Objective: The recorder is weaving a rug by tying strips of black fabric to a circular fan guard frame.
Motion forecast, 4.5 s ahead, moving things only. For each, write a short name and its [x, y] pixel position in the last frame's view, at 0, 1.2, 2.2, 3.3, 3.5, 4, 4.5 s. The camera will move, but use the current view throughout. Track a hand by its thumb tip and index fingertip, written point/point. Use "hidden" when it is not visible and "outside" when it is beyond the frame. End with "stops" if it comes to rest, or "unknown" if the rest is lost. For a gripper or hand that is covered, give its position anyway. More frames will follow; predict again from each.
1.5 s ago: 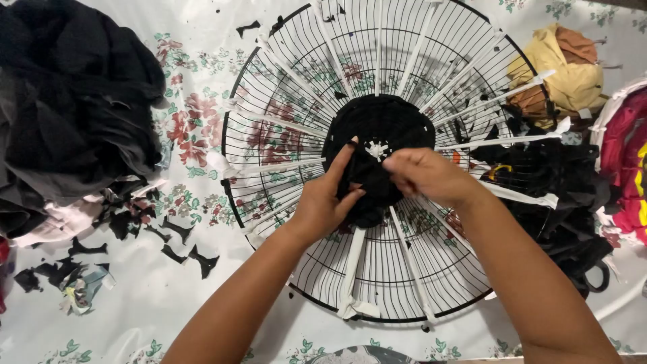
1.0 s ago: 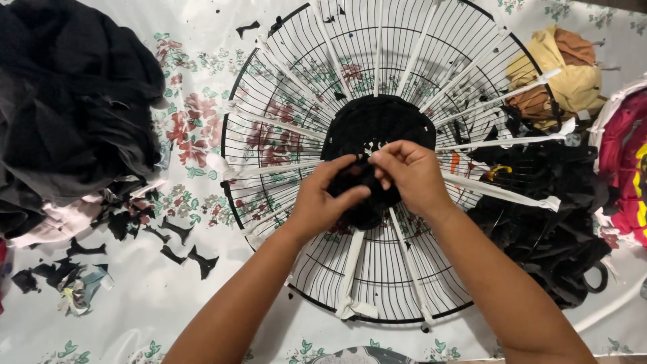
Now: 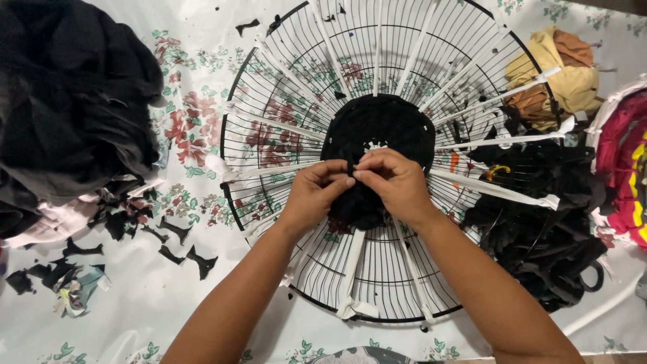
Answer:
black fabric strip: [352, 174] [351, 178] [386, 168] [356, 183] [358, 157] [359, 173] [353, 159]
left hand: [349, 181]/[350, 167] [344, 163]/[349, 169] [336, 169]/[331, 167] [352, 191]/[355, 176] [326, 164]/[331, 154] [354, 186]/[354, 150] [326, 158]/[326, 154]
right hand: [360, 172]/[361, 167] [358, 178]/[357, 171] [449, 158]/[444, 153] [362, 184]/[358, 173] [403, 151]/[402, 142] [376, 174]/[374, 167] [392, 157]/[386, 152]

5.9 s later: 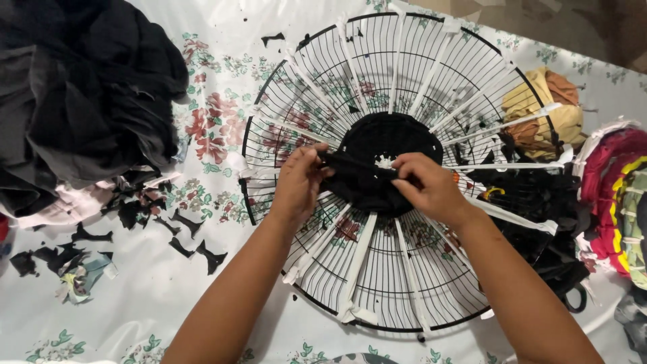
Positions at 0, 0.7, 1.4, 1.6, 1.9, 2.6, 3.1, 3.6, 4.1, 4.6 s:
black fabric strip: [356, 168] [373, 177] [349, 166] [354, 173] [363, 176] [375, 173] [332, 170] [370, 186] [363, 186] [363, 179]
left hand: [310, 149]/[313, 154] [359, 186]/[360, 159] [304, 148]/[307, 146] [340, 164]/[330, 146] [351, 172]/[352, 163] [365, 186]/[367, 173] [284, 133]/[290, 137] [361, 190]/[369, 179] [361, 185]/[359, 178] [348, 180]/[352, 180]
right hand: [395, 185]/[402, 179] [400, 171]/[394, 164] [407, 158]/[402, 154] [384, 172]/[378, 165] [377, 173]/[372, 165] [397, 159]/[389, 154] [383, 173]/[379, 167] [381, 178]/[374, 179] [367, 194]/[373, 190] [382, 193]/[378, 188]

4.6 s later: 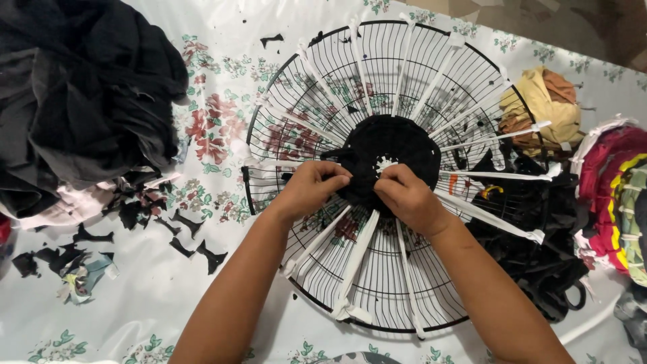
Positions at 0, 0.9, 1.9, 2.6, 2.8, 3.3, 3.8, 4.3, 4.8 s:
black fabric strip: [361, 180] [356, 175] [419, 187] [383, 203] [426, 178] [382, 204] [431, 191] [364, 222] [377, 234]
left hand: [346, 181]/[350, 182] [350, 194]/[345, 159] [357, 205]/[368, 194] [367, 219]/[368, 200] [352, 231]/[372, 226] [360, 231]/[357, 226] [356, 224]/[364, 200] [352, 222]/[358, 209] [351, 222]/[361, 215]
right hand: [380, 194]/[376, 189] [369, 190]/[372, 168] [428, 192]/[421, 180] [381, 191]/[382, 180] [437, 166]/[437, 161] [391, 214]/[392, 187] [420, 202]/[417, 182] [382, 257]/[369, 235] [427, 230]/[405, 220]

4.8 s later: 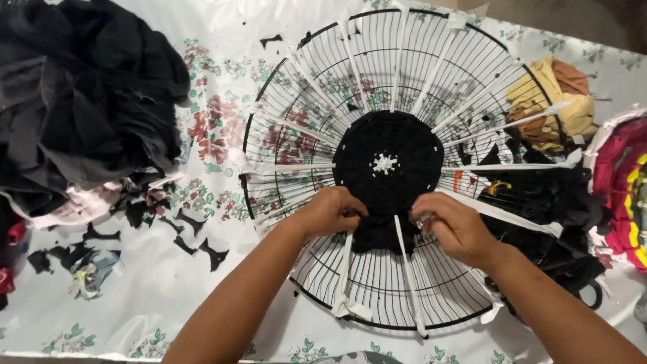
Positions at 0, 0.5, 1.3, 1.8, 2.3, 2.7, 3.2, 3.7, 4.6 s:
black fabric strip: [382, 233] [374, 230] [422, 220] [450, 199] [444, 195] [448, 203] [447, 201] [429, 219] [456, 185]
left hand: [355, 222]/[365, 214] [352, 220]/[362, 209] [353, 225]/[374, 179] [326, 192]/[347, 173] [371, 226]/[405, 204] [366, 230]/[397, 218] [365, 231]/[397, 213] [368, 233]/[400, 221] [368, 234]/[401, 221]
right hand: [433, 228]/[410, 218] [390, 241]/[381, 219] [422, 229]/[430, 220] [443, 202]/[447, 202] [435, 186]/[438, 183] [437, 191]/[437, 189] [445, 175]/[457, 171] [440, 224]/[436, 210] [473, 183]/[469, 170]

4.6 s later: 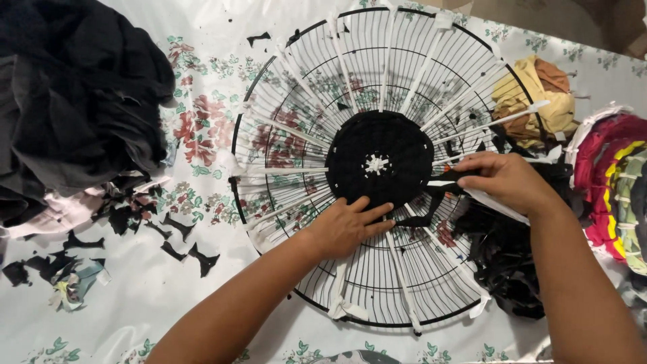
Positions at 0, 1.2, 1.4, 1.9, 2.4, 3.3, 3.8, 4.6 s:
black fabric strip: [445, 185] [455, 145] [459, 124] [455, 129] [424, 97] [426, 93] [427, 97] [400, 98]
left hand: [359, 234]/[392, 221] [356, 231]/[389, 211] [357, 232]/[390, 212] [356, 232]/[389, 211] [359, 244]/[396, 205] [362, 245]/[393, 215] stops
right hand: [462, 183]/[457, 170] [473, 135]/[477, 136] [476, 123]/[480, 111] [436, 134]/[457, 113] [428, 87]/[426, 84] [451, 86]/[447, 81] [434, 96]/[441, 84] [402, 113]/[407, 91]

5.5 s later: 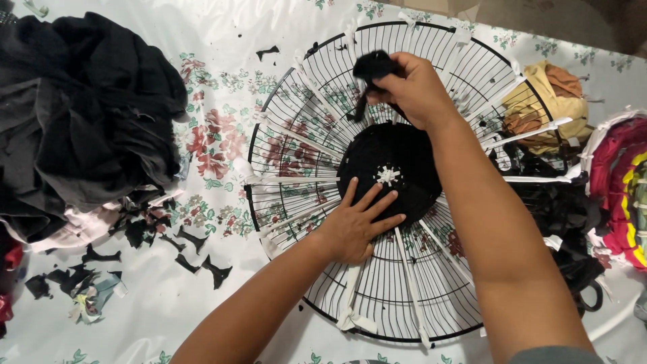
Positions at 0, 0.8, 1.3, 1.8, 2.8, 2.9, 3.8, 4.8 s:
black fabric strip: [372, 71] [346, 105] [307, 112] [311, 137] [308, 125] [307, 129] [319, 167] [359, 186]
left hand: [371, 249]/[402, 217] [368, 249]/[402, 216] [366, 247]/[396, 217] [370, 245]/[390, 216] [366, 245]/[386, 218] [365, 244]/[387, 217] [377, 235]/[402, 211] [368, 243]/[391, 219]
right hand: [370, 81]/[368, 72] [345, 126]/[351, 84] [323, 111]/[321, 102] [329, 135]/[325, 116] [302, 154]/[315, 131] [306, 162]/[317, 136] [326, 171]/[322, 162] [348, 177]/[351, 163]

